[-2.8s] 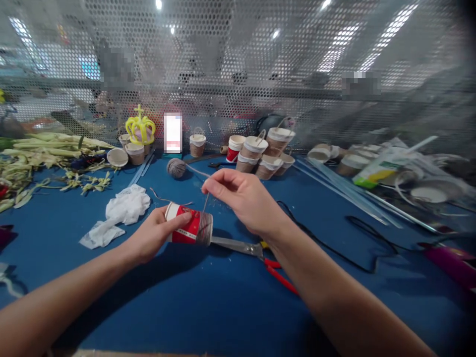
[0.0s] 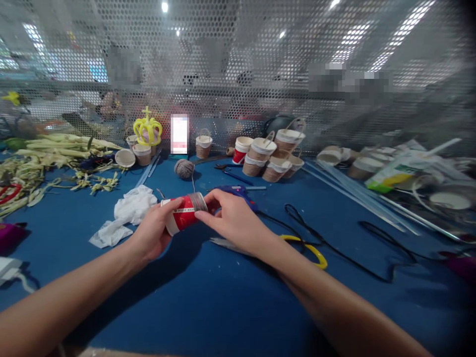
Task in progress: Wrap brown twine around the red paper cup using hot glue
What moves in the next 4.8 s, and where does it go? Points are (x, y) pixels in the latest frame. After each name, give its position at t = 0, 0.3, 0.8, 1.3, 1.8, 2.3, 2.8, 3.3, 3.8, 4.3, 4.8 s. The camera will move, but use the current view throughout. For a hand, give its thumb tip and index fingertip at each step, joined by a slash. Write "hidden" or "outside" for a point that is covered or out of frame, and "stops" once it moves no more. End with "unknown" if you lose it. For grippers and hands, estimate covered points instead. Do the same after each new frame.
red paper cup partly wrapped in twine: (184, 212) (185, 210) (194, 216) (199, 223) (196, 227) (203, 239) (198, 228) (195, 223) (190, 218) stops
blue hot glue gun: (239, 195) (239, 195) (239, 195) (239, 195) (239, 195) (239, 195) (237, 193) (257, 172) (248, 229) (239, 236) (239, 235)
brown twine strand: (193, 184) (193, 184) (193, 184) (193, 184) (193, 184) (193, 184) (194, 197) (194, 192) (190, 191) stops
left hand: (184, 198)/(190, 201) (189, 197)/(192, 199) (198, 208)/(203, 207) (201, 216)/(206, 216) (200, 209)/(203, 218) (211, 231)/(209, 236) (202, 217)/(198, 230) (200, 213)/(195, 227) (194, 201)/(196, 213) (191, 198)/(193, 211) (188, 200)/(193, 212)
right hand: (197, 212)/(202, 209) (200, 210)/(207, 209) (207, 221)/(222, 223) (221, 226)/(228, 234) (218, 238)/(225, 243) (221, 227)/(198, 217) (240, 200)/(241, 194) (250, 193)/(250, 194) (235, 239)/(242, 243) (234, 241)/(233, 242) (237, 240)/(235, 242)

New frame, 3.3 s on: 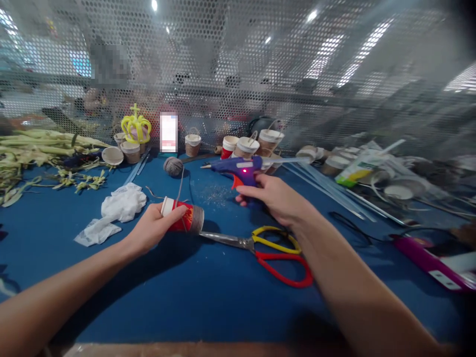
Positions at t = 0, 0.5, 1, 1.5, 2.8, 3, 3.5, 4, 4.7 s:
red paper cup partly wrapped in twine: (183, 216) (178, 212) (175, 211) (176, 212) (178, 210) (177, 208) (177, 208) (179, 210) (181, 211)
blue hot glue gun: (239, 168) (230, 218) (223, 225) (222, 225) (230, 217) (227, 222) (227, 225) (231, 218) (236, 209)
left hand: (188, 207)/(183, 221) (182, 195)/(184, 207) (179, 192)/(181, 205) (176, 195)/(181, 207) (182, 203)/(188, 216) (179, 199)/(184, 213) (178, 198)/(181, 211) (181, 207)/(183, 219) (183, 215)/(183, 226)
right hand: (234, 187)/(234, 188) (220, 229)/(226, 232) (219, 231)/(218, 232) (222, 230)/(220, 232) (224, 223)/(229, 230) (223, 228)/(228, 235) (224, 232)/(228, 238) unknown

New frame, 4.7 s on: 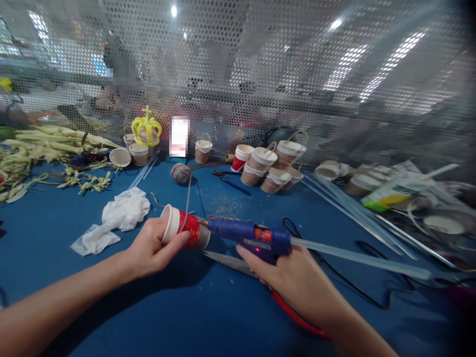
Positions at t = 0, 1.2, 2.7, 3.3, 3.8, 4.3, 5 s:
blue hot glue gun: (251, 235) (240, 253) (248, 231) (247, 242) (249, 202) (229, 194) hidden
brown twine strand: (188, 197) (186, 196) (189, 200) (186, 193) (188, 195) (187, 193) (199, 210)
left hand: (187, 234)/(187, 246) (184, 214)/(185, 228) (185, 238)/(177, 254) (184, 214)/(186, 228) (185, 220)/(174, 236) (186, 222)/(173, 238) (188, 219)/(184, 231)
right hand: (250, 254)/(235, 250) (233, 259)/(239, 268) (237, 247)/(248, 270) (233, 252)/(236, 262) (243, 208)/(247, 217) (232, 197)/(231, 197) (196, 193)/(197, 200)

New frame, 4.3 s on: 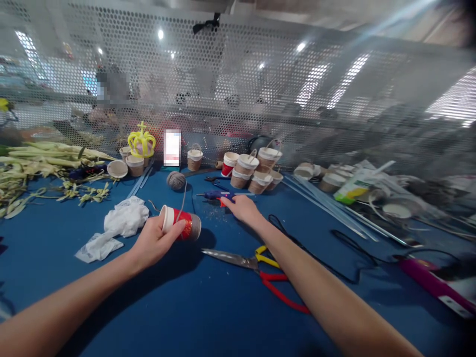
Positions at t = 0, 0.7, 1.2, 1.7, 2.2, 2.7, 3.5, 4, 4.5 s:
red paper cup partly wrapped in twine: (181, 223) (184, 227) (188, 238) (191, 243) (190, 243) (190, 243) (189, 242) (176, 221) (174, 221)
brown twine strand: (184, 197) (195, 210) (202, 217) (203, 218) (203, 219) (201, 222) (194, 214) (187, 196) (187, 196)
left hand: (185, 222)/(174, 238) (186, 219)/(183, 231) (191, 226)/(183, 238) (196, 234)/(191, 246) (193, 240)/(186, 255) (193, 247)/(184, 261) (190, 244)/(186, 259) (175, 205)/(176, 212) (174, 207)/(177, 213)
right hand: (223, 200)/(223, 200) (192, 195)/(193, 202) (201, 191)/(204, 201) (199, 194)/(202, 204) (197, 198)/(202, 210) (194, 208)/(198, 217) (191, 215)/(199, 226) (199, 199)/(199, 205) (189, 220)/(189, 213)

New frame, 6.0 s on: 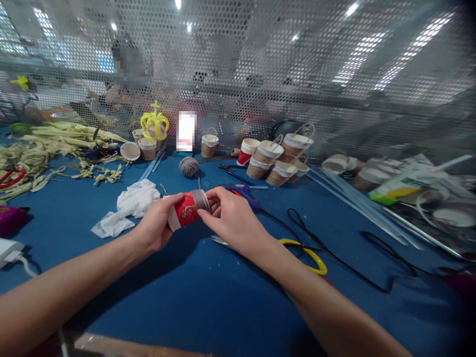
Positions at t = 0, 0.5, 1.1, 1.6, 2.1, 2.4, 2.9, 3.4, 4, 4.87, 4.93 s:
red paper cup partly wrapped in twine: (187, 208) (187, 209) (198, 206) (206, 226) (210, 236) (212, 235) (203, 232) (201, 226) (194, 214) stops
blue hot glue gun: (241, 192) (241, 192) (241, 192) (241, 192) (241, 192) (241, 192) (240, 191) (239, 190) (261, 216) (249, 232) (248, 233)
brown twine strand: (199, 182) (199, 182) (199, 182) (199, 182) (206, 203) (204, 211) (194, 193) stops
left hand: (185, 194)/(192, 197) (185, 195)/(192, 198) (200, 204)/(203, 204) (210, 221)/(211, 228) (211, 226)/(196, 248) (211, 223)/(202, 245) (208, 217)/(203, 236) (204, 213)/(201, 232) (196, 204)/(191, 225) stops
right hand: (202, 210)/(202, 202) (202, 210)/(201, 203) (218, 208)/(224, 212) (239, 209)/(226, 210) (226, 198)/(206, 205) (216, 188)/(193, 205) (233, 171)/(216, 181) (241, 195)/(244, 189) (247, 230)/(250, 237) (241, 240)/(248, 247) (240, 241)/(246, 247)

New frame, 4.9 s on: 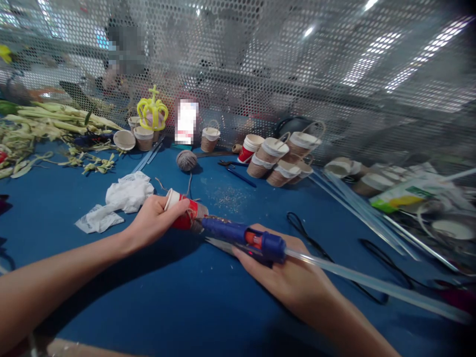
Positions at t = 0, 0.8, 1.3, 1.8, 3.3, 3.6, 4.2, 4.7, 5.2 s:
blue hot glue gun: (245, 237) (248, 237) (253, 229) (255, 231) (251, 234) (248, 238) (251, 228) (253, 221) (255, 221)
left hand: (189, 201)/(185, 223) (188, 204)/(175, 226) (189, 210)/(181, 231) (189, 213)/(176, 233) (190, 209)/(181, 231) (189, 205)/(178, 230) (188, 210)/(172, 231) (190, 221)/(171, 241) (190, 220)/(171, 238)
right hand: (236, 246)/(242, 253) (239, 246)/(244, 253) (245, 236)/(244, 247) (246, 238)/(238, 241) (244, 242)/(240, 249) (241, 247)/(245, 257) unknown

